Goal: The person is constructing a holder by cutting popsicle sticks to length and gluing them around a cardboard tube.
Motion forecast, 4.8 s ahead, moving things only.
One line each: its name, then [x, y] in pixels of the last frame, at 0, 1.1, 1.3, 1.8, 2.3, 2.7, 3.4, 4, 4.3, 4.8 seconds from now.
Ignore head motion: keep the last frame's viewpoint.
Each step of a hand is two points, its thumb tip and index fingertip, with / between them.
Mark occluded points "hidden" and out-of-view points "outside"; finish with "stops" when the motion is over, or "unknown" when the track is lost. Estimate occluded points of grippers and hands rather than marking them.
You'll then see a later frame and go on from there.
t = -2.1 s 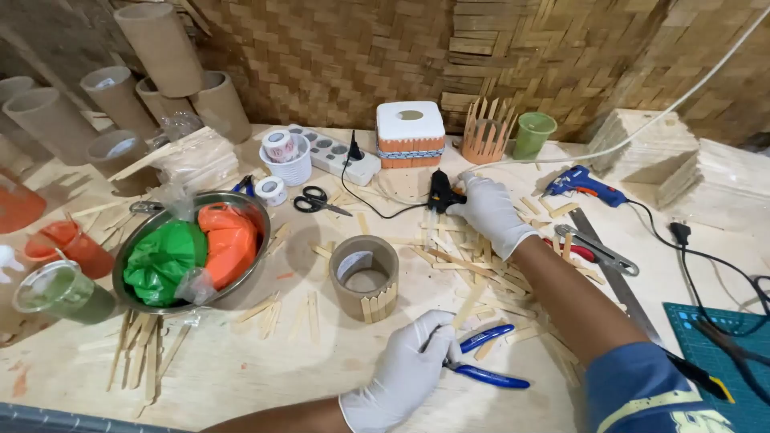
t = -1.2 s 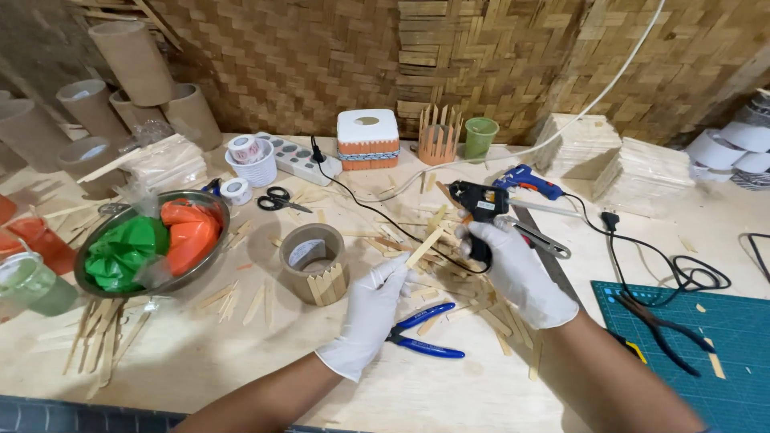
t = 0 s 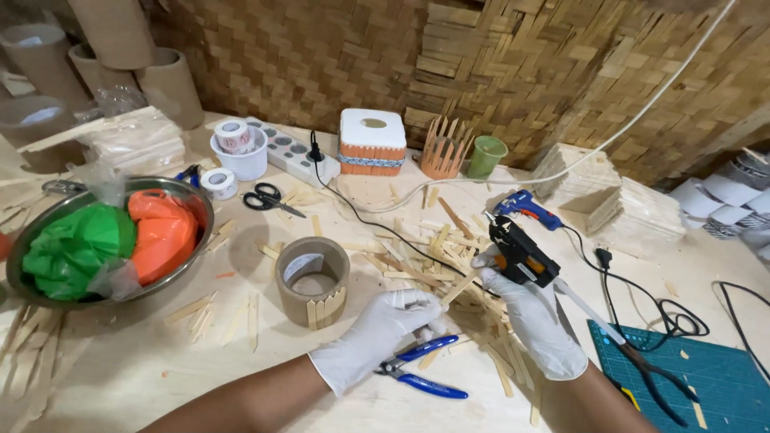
black hot glue gun: [521, 250] [466, 265] [464, 265] [463, 264] [461, 264] [462, 265] [461, 265] [460, 262] [457, 267] [473, 253]
pointed popsicle stick: [458, 289] [410, 247] [411, 247] [414, 254] [417, 252] [417, 251] [418, 252] [415, 251] [413, 251] [421, 257]
left hand: [440, 310]/[447, 311] [403, 269]/[408, 267] [402, 269]/[407, 267] [409, 274]/[410, 270] [409, 276]/[410, 271] [408, 277]/[411, 270] [410, 277]/[411, 268] [409, 274]/[409, 269] [406, 274]/[408, 274] [411, 282]/[412, 277]
right hand: [485, 264]/[482, 257] [465, 277]/[461, 288] [463, 275]/[461, 297] [459, 277]/[449, 287] [457, 277]/[447, 286] [457, 274]/[449, 288] [454, 273]/[448, 288] [453, 275]/[448, 287] [449, 277]/[462, 308] [465, 264]/[454, 273]

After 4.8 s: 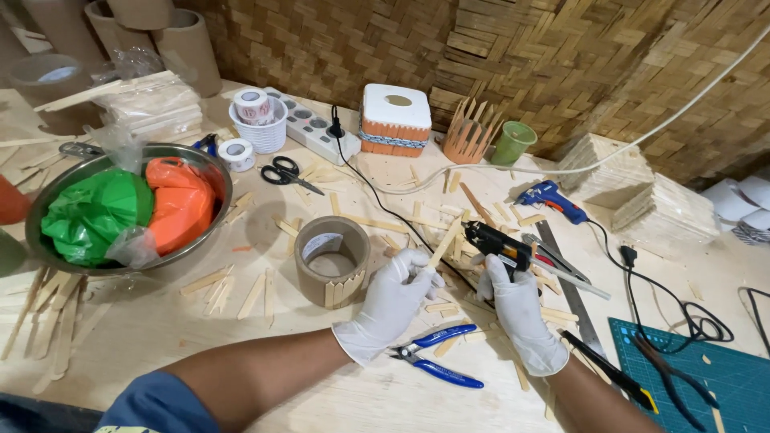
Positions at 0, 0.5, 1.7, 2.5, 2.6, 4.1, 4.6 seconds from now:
black hot glue gun: [497, 245] [482, 215] [427, 201] stops
pointed popsicle stick: [443, 245] [451, 222] [436, 295] [474, 280] [467, 269] [418, 278] [410, 278]
cardboard tube with glued sticks: [332, 261] [332, 261] [332, 261] [332, 261] [347, 260] [399, 270] [400, 271]
left hand: [430, 271]/[431, 266] [435, 248]/[436, 240] [431, 330]/[431, 334] [320, 277]/[323, 258] [372, 290]/[349, 251] [398, 302]/[400, 273] [399, 294]/[404, 269]
right hand: [487, 256]/[473, 264] [475, 236]/[483, 219] [434, 329]/[420, 334] [475, 282]/[473, 295] [464, 283]/[459, 292] [445, 302]/[447, 290] [441, 296]/[442, 289]

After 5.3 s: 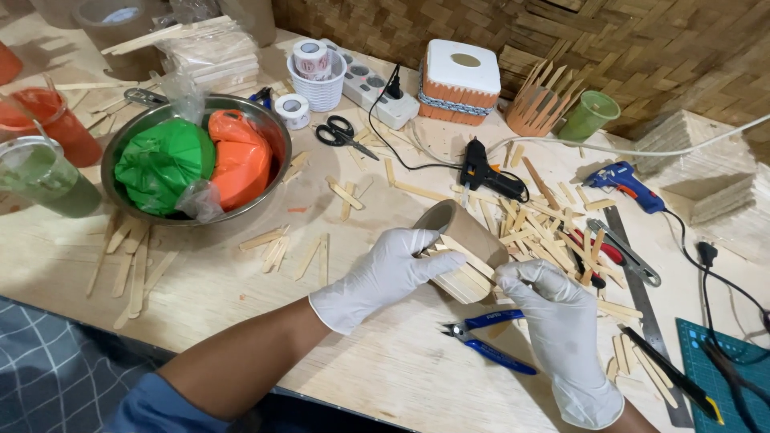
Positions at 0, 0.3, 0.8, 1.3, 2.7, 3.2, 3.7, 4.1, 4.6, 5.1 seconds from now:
pointed popsicle stick: [467, 256] [467, 258] [466, 260] [465, 259] [454, 234] [454, 238] [454, 236] [450, 232] hidden hidden
cardboard tube with glued sticks: [460, 249] [461, 249] [461, 250] [463, 249] [445, 229] [443, 231] [440, 231] [439, 234] [437, 235] [443, 235]
left hand: [460, 259]/[466, 247] [461, 255]/[463, 244] [471, 261]/[456, 259] [474, 260]/[454, 263] [454, 239]/[448, 235] [449, 241]/[445, 245] [449, 239]/[441, 239] [449, 236]/[438, 238] [448, 236]/[438, 241] [447, 248]/[410, 255]
right hand: [500, 277]/[499, 273] [498, 279]/[497, 270] [495, 275]/[504, 270] [487, 277]/[505, 270] [468, 296]/[477, 291] [499, 282]/[489, 287] [734, 243]/[731, 260] [486, 298]/[483, 294] [468, 272]/[490, 275] [684, 257]/[671, 276]

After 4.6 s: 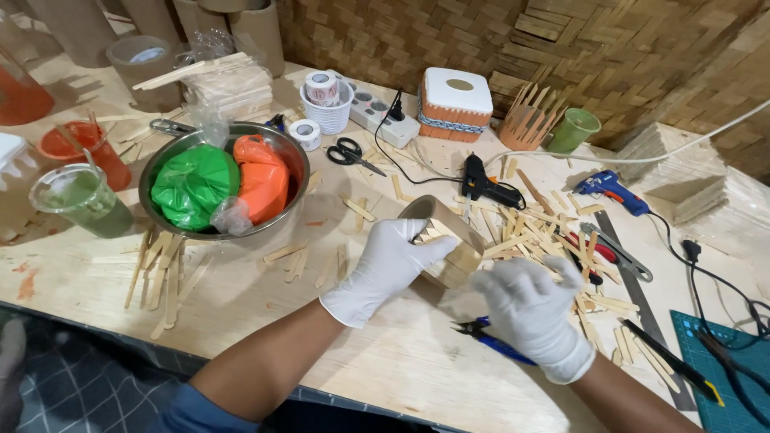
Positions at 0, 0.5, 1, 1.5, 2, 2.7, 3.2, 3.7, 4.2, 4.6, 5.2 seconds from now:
cardboard tube with glued sticks: [443, 239] [449, 238] [443, 261] [447, 258] [436, 258] [435, 265] [452, 260] [428, 244] stops
left hand: [453, 240]/[444, 245] [454, 250]/[421, 258] [443, 293]/[421, 283] [449, 306]/[435, 289] [430, 305]/[425, 279] [416, 302]/[439, 254] [448, 305]/[465, 241] [409, 263]/[421, 252] [409, 260]/[417, 255] [457, 271]/[459, 251] outside/[483, 407]
right hand: [473, 272]/[494, 273] [664, 248]/[655, 267] [459, 279]/[465, 235] [456, 288]/[457, 253] [452, 290]/[454, 246] [564, 303]/[557, 295] [581, 290]/[575, 284] [588, 286]/[585, 282] [603, 283]/[600, 282] [628, 276]/[625, 259] [557, 272]/[552, 262]

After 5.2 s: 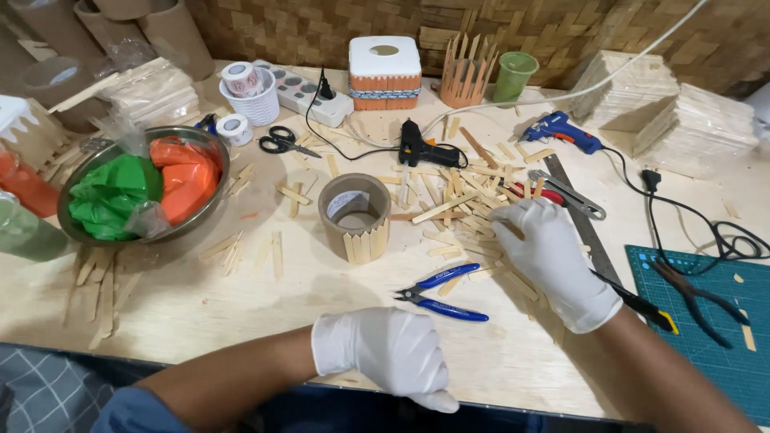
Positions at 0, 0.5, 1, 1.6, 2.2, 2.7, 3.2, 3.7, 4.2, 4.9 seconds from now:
plain popsicle stick: [444, 208] [467, 192] [499, 195] [476, 224] [476, 239] [472, 255] [482, 242] [476, 259] [505, 204] [450, 229]
left hand: [454, 409]/[417, 368] [462, 388]/[437, 355] [463, 388]/[436, 368] [476, 359]/[455, 349] [448, 243]/[442, 210] [425, 235]/[441, 233] [438, 240]/[437, 226] [440, 246]/[444, 246] [443, 244]/[447, 253] [450, 219]/[456, 215]
right hand: [496, 223]/[492, 214] [480, 197]/[483, 188] [508, 225]/[511, 207] [506, 241]/[506, 247] [507, 258]/[508, 268] [508, 277]/[495, 288] [512, 262]/[526, 283] [504, 280]/[502, 278] [519, 237]/[517, 255] [506, 251]/[504, 253]

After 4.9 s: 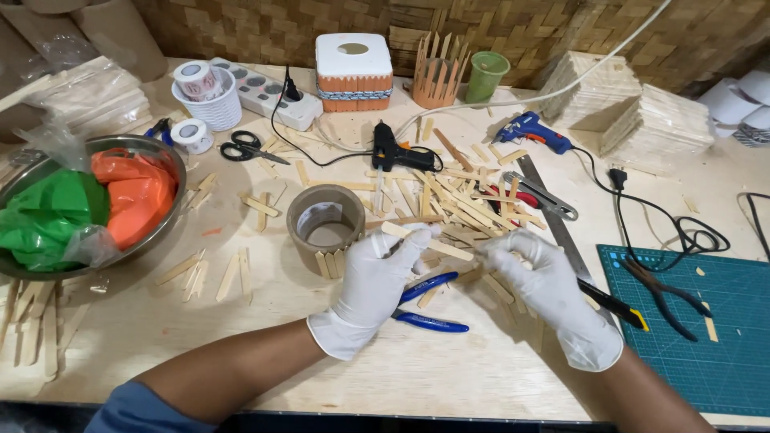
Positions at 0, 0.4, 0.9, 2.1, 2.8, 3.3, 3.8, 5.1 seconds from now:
plain popsicle stick: [427, 242] [458, 226] [443, 240] [433, 248] [431, 251] [381, 293] [400, 263] [423, 269]
blue-handled cutting pliers: [421, 304] [421, 304] [421, 304] [421, 304] [421, 304] [421, 303] [456, 251] [488, 259]
left hand: [427, 232]/[433, 226] [429, 242]/[442, 246] [427, 240]/[437, 239] [435, 249]/[438, 246] [457, 277]/[448, 284] [375, 321]/[371, 336] [398, 293]/[393, 310] [434, 286]/[439, 310]
right hand: [484, 260]/[482, 262] [499, 246]/[493, 253] [479, 258]/[480, 271] [457, 278]/[460, 276] [449, 285]/[458, 289] [426, 330]/[423, 276] [459, 274]/[467, 232] [454, 292]/[455, 276]

